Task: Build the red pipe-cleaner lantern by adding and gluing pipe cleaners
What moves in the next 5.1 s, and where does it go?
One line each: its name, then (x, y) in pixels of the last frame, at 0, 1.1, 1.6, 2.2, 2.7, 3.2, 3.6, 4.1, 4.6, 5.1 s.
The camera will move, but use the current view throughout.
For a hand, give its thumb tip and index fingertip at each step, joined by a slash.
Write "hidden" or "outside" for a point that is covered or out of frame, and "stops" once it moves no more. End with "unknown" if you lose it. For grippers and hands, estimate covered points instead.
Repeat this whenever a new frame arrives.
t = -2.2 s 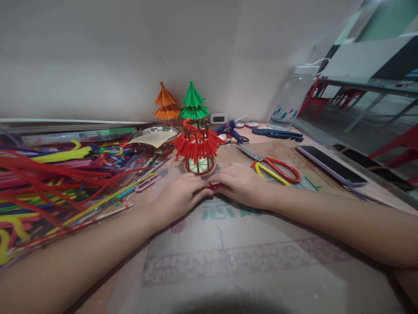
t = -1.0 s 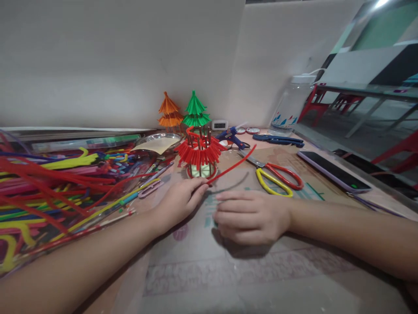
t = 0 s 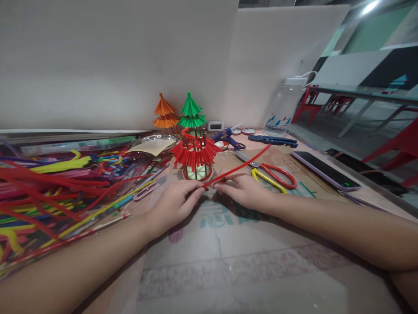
red pipe cleaner: (238, 168) (242, 176) (243, 170) (251, 183) (247, 181) (234, 172) (231, 168) (233, 165) (236, 170) (247, 178)
left hand: (202, 189)/(204, 197) (203, 192)/(208, 193) (203, 191)/(208, 192) (204, 192)/(207, 196) (209, 197)/(207, 203) (182, 170)/(177, 161) (189, 171)/(184, 155) (192, 171)/(189, 159) (195, 173)/(192, 162) (192, 174)/(192, 158)
right hand: (214, 185)/(215, 191) (212, 191)/(212, 195) (211, 192)/(214, 197) (213, 193)/(211, 192) (213, 194)/(209, 193) (214, 186)/(218, 192) (216, 181)/(218, 188) (216, 182)/(217, 187) (215, 186)/(214, 190) (226, 182)/(221, 191)

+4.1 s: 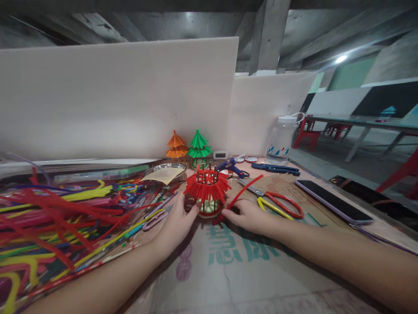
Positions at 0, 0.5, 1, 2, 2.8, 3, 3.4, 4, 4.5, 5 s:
red pipe cleaner: (238, 194) (241, 200) (252, 209) (217, 150) (215, 156) (212, 159) (211, 159) (210, 161) (216, 154) (210, 158)
left hand: (200, 200)/(197, 188) (202, 202)/(199, 191) (199, 203)/(199, 187) (189, 171)/(189, 169) (208, 184)/(204, 181) (209, 182)/(206, 183) (211, 182)/(209, 183) (210, 182)/(211, 183) (210, 186)/(211, 180) (210, 185)/(208, 184)
right hand: (222, 212)/(223, 216) (222, 216)/(221, 220) (233, 213)/(228, 222) (219, 172)/(216, 173) (212, 180)/(207, 176) (212, 179)/(206, 177) (212, 179)/(207, 178) (212, 180)/(206, 181) (216, 175)/(212, 174) (213, 180)/(210, 184)

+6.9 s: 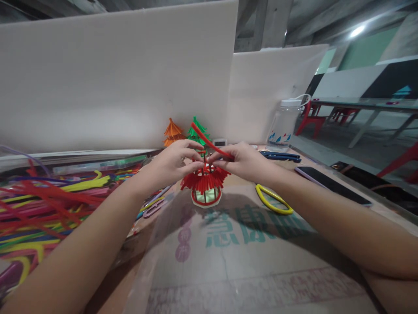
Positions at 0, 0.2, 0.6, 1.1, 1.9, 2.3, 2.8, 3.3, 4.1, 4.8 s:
red pipe cleaner: (210, 145) (210, 144) (213, 142) (213, 143) (211, 145) (211, 145) (211, 135) (211, 140) (210, 153) (231, 156)
left hand: (203, 163)/(202, 167) (205, 165)/(205, 167) (204, 167)/(206, 164) (205, 163)/(202, 167) (206, 169)/(204, 169) (205, 169)/(203, 170) (204, 164)/(204, 156) (196, 148)/(198, 150) (206, 155)/(195, 162) (204, 164)/(203, 163)
right hand: (215, 162)/(207, 164) (216, 162)/(208, 164) (215, 161)/(208, 163) (215, 162)/(208, 163) (215, 163)/(206, 165) (216, 163)/(206, 165) (223, 139)/(218, 148) (228, 139)/(223, 143) (216, 156)/(207, 153) (219, 155)/(211, 158)

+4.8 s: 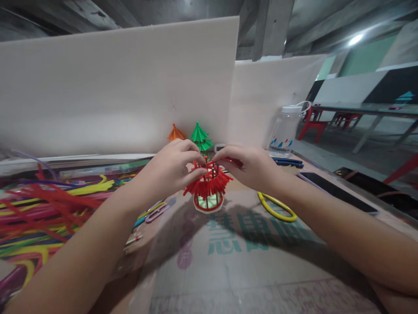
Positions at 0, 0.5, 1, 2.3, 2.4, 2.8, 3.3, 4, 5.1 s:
red pipe cleaner: (233, 161) (213, 166) stops

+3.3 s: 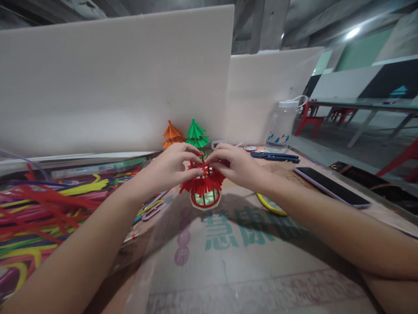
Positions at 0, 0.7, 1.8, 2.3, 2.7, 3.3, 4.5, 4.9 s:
red pipe cleaner: (209, 164) (209, 163) (208, 163) (211, 163) (212, 163) (219, 163) (210, 162) (210, 162)

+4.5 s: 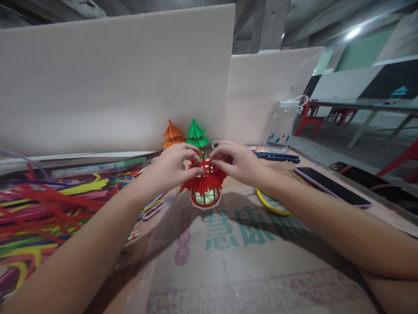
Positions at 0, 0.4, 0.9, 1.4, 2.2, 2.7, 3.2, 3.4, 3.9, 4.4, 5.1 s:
red pipe cleaner: (210, 162) (210, 162) (210, 162) (210, 162) (210, 163) (210, 162) (209, 162) (211, 162) (219, 162) (220, 163) (222, 162)
left hand: (204, 169)/(201, 169) (207, 169)/(203, 169) (206, 169)/(203, 169) (207, 169)/(204, 168) (211, 169)/(210, 169) (206, 162)/(205, 164) (201, 163)/(203, 163) (202, 162)/(203, 164) (203, 161)/(207, 166) (205, 161)/(207, 169) (206, 161)/(207, 172)

